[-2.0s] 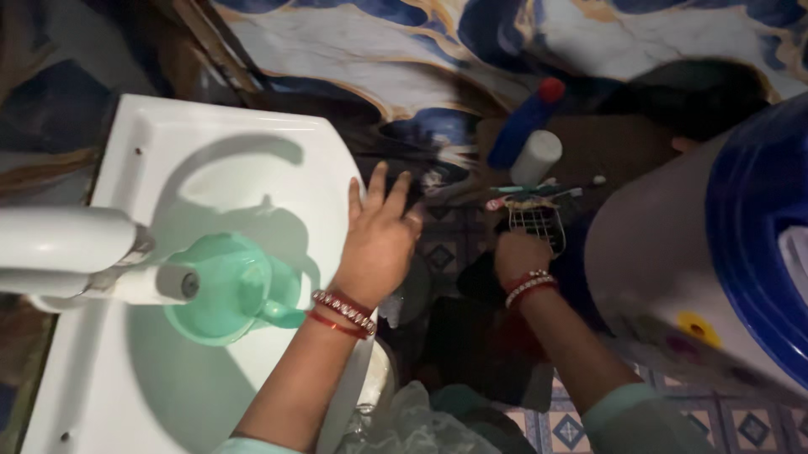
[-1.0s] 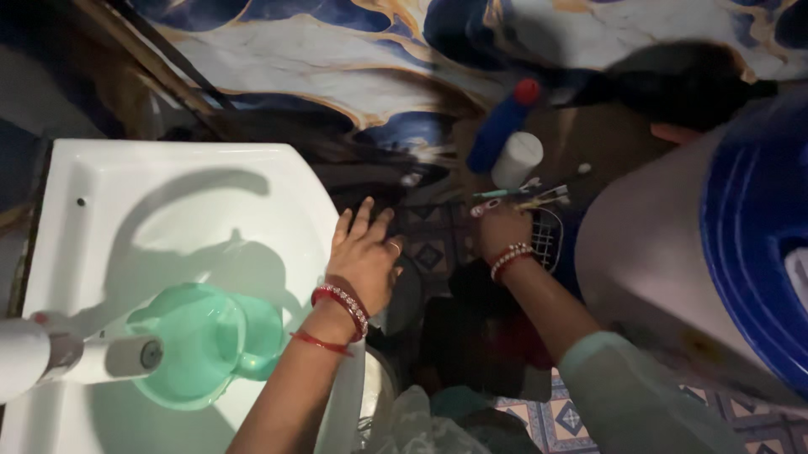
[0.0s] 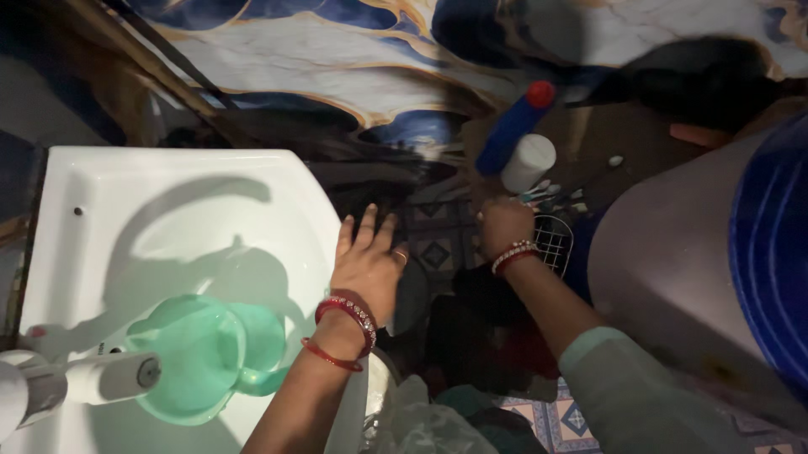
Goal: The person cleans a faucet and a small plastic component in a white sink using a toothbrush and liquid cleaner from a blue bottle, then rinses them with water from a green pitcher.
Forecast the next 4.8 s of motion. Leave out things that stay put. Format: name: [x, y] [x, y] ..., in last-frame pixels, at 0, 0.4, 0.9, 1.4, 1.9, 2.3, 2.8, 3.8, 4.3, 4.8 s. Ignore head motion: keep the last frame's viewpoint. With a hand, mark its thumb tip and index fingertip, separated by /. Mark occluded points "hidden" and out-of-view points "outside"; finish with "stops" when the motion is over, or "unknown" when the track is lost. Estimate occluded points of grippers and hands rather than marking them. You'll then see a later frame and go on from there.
pink and white toothbrush: hidden hidden hidden hidden hidden hidden hidden [590, 181] [470, 185] [279, 361]
left hand: [389, 267]/[398, 253] [389, 265]/[400, 248] [393, 261]/[400, 248] [393, 261]/[399, 249] [394, 261]/[398, 249] [395, 259]/[401, 245] [394, 260]/[400, 244] [390, 259]/[394, 244] [398, 246]/[385, 210] [243, 338]/[251, 346]
right hand: [487, 224]/[493, 219] [497, 214]/[500, 215] [510, 212]/[514, 215] [515, 208]/[518, 209] [510, 213]/[518, 215] [521, 211]/[528, 211] [541, 199]/[550, 207] [586, 168]/[581, 163] [476, 200]/[477, 170] [303, 376]/[279, 355]

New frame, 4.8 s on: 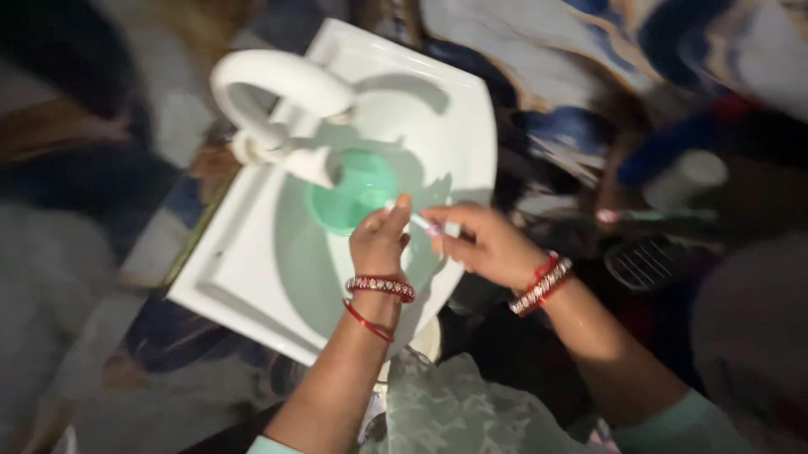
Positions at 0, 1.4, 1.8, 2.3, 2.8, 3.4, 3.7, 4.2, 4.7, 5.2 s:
pink and white toothbrush: [424, 224] [421, 137] [453, 111] [409, 138] [367, 139] [417, 155] [391, 143] [406, 130] [407, 116] [390, 107]
left hand: [401, 200]/[400, 211] [328, 131]/[362, 127] [315, 125]/[348, 117] [305, 122]/[358, 113] [312, 119]/[348, 123] [312, 122]/[364, 112] [316, 118]/[366, 114] [322, 118]/[371, 110] [320, 120]/[358, 115] [316, 121]/[347, 119]
right hand: [439, 243]/[424, 222] [447, 145]/[419, 140] [452, 134]/[455, 121] [447, 166]/[413, 148] [403, 181]/[375, 145] [483, 184]/[431, 160] [434, 185]/[400, 153] [469, 162]/[422, 144] [440, 117]/[414, 107] [419, 111]/[397, 111]

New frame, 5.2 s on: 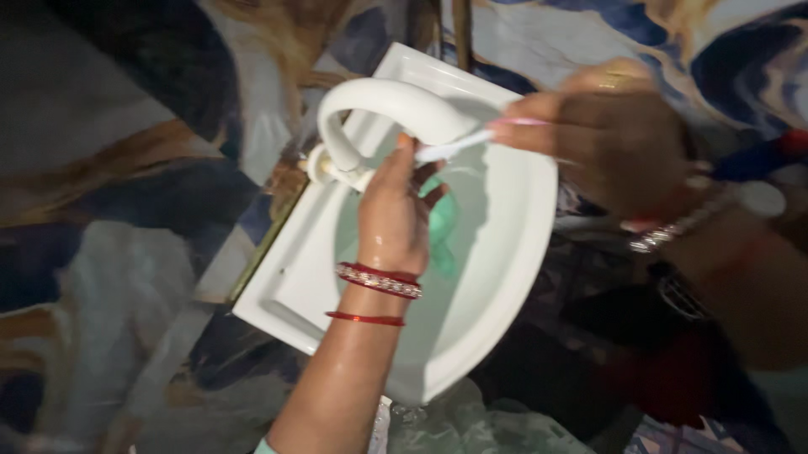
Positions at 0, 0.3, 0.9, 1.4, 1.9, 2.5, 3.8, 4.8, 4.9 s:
pink and white toothbrush: [486, 132] [508, 129] [472, 186] [468, 197] [471, 175] [512, 129] [481, 182] [470, 198] [463, 198]
left hand: [399, 141]/[425, 140] [395, 142]/[420, 135] [420, 138]/[430, 127] [439, 149]/[436, 130] [438, 150]/[436, 132] [428, 154]/[431, 140] [420, 152]/[434, 131] [381, 147]/[459, 152] [381, 147]/[462, 148]
right hand: [513, 138]/[494, 137] [517, 135]/[506, 128] [474, 215]/[477, 181] [456, 221]/[465, 179] [469, 194]/[469, 160] [539, 153]/[504, 121] [487, 202]/[482, 171] [489, 233]/[463, 195] [484, 238]/[461, 201]

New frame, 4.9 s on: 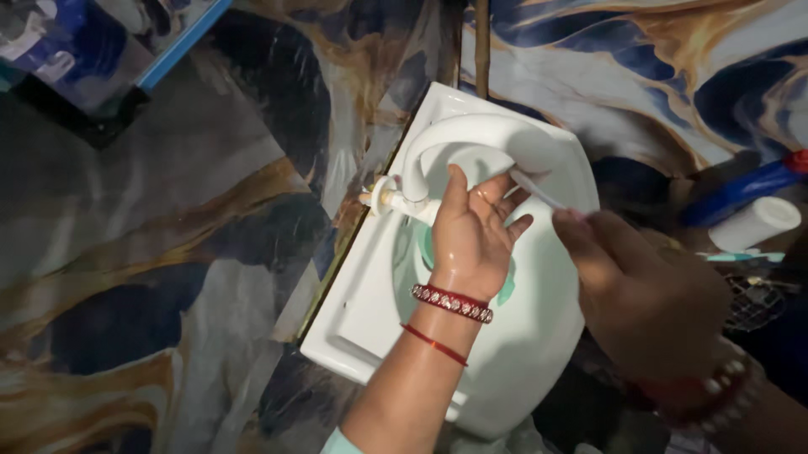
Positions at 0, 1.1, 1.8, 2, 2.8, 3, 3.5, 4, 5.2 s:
pink and white toothbrush: [559, 208] [560, 174] [514, 222] [521, 220] [560, 214] [575, 175] [570, 174] [608, 183] [559, 220]
left hand: [450, 170]/[522, 168] [443, 164]/[508, 171] [416, 216]/[439, 201] [393, 259]/[406, 247] [443, 208]/[463, 195] [483, 167]/[504, 168] [470, 170]/[514, 177] [465, 175]/[512, 176] [449, 169]/[496, 167]
right hand: [579, 243]/[559, 211] [589, 207]/[572, 182] [554, 238]/[530, 223] [467, 239]/[473, 236] [604, 239]/[581, 214] [633, 220]/[600, 174] [608, 204]/[581, 177] [641, 199]/[622, 178] [569, 243]/[572, 230]

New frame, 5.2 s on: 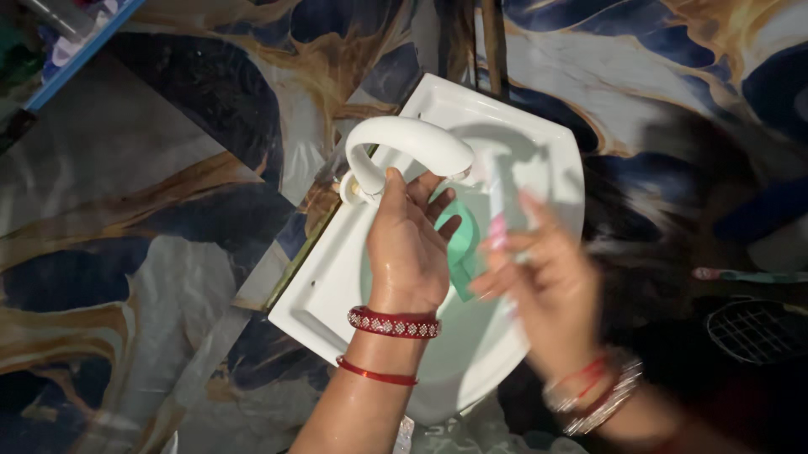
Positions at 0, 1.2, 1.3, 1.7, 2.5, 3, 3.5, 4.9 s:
pink and white toothbrush: [497, 231] [487, 247] [529, 241] [507, 232] [522, 226] [495, 196] outside outside
blue cleaner bottle with red cap: [764, 212] [764, 212] [764, 212] [764, 212] [764, 212] [764, 212] [764, 212] [398, 81]
left hand: [389, 172]/[442, 170] [390, 156]/[434, 150] [391, 158]/[434, 152] [395, 158]/[434, 152] [397, 159]/[439, 148] [398, 165]/[441, 151] [393, 172]/[423, 155] [442, 203]/[452, 172]
right hand: [504, 256]/[511, 241] [506, 260]/[486, 227] [545, 252]/[513, 226] [529, 234]/[499, 222] [543, 222]/[516, 221] [503, 212]/[485, 180] [768, 174]/[781, 172] [410, 65]/[375, 32]

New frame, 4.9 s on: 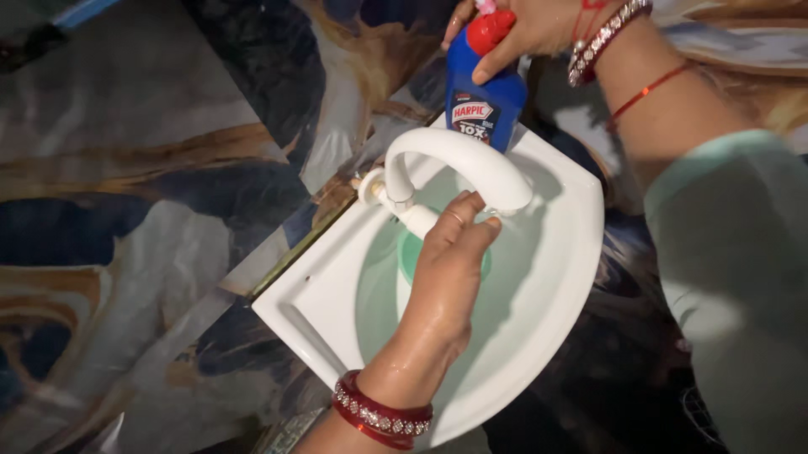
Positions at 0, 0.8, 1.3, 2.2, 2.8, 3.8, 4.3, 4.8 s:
pink and white toothbrush: [485, 6] [504, 65] [520, 81] [498, 283] [521, 290] [485, 264] [411, 252] [403, 243]
blue cleaner bottle with red cap: [484, 91] [468, 105] [479, 100] [476, 107] stops
left hand: [491, 223]/[503, 196] [489, 225]/[494, 192] [501, 223]/[505, 192] [510, 233]/[512, 213] [493, 239]/[509, 222] [446, 280]/[447, 231] [373, 299]/[373, 253] [361, 295]/[364, 243]
right hand: [478, 82]/[451, 41] [471, 115]/[490, 65] [490, 123]/[495, 53] [498, 310]/[503, 263] [517, 293]/[543, 246] [490, 254]/[474, 224] [407, 263]/[428, 220] [399, 249]/[419, 216]

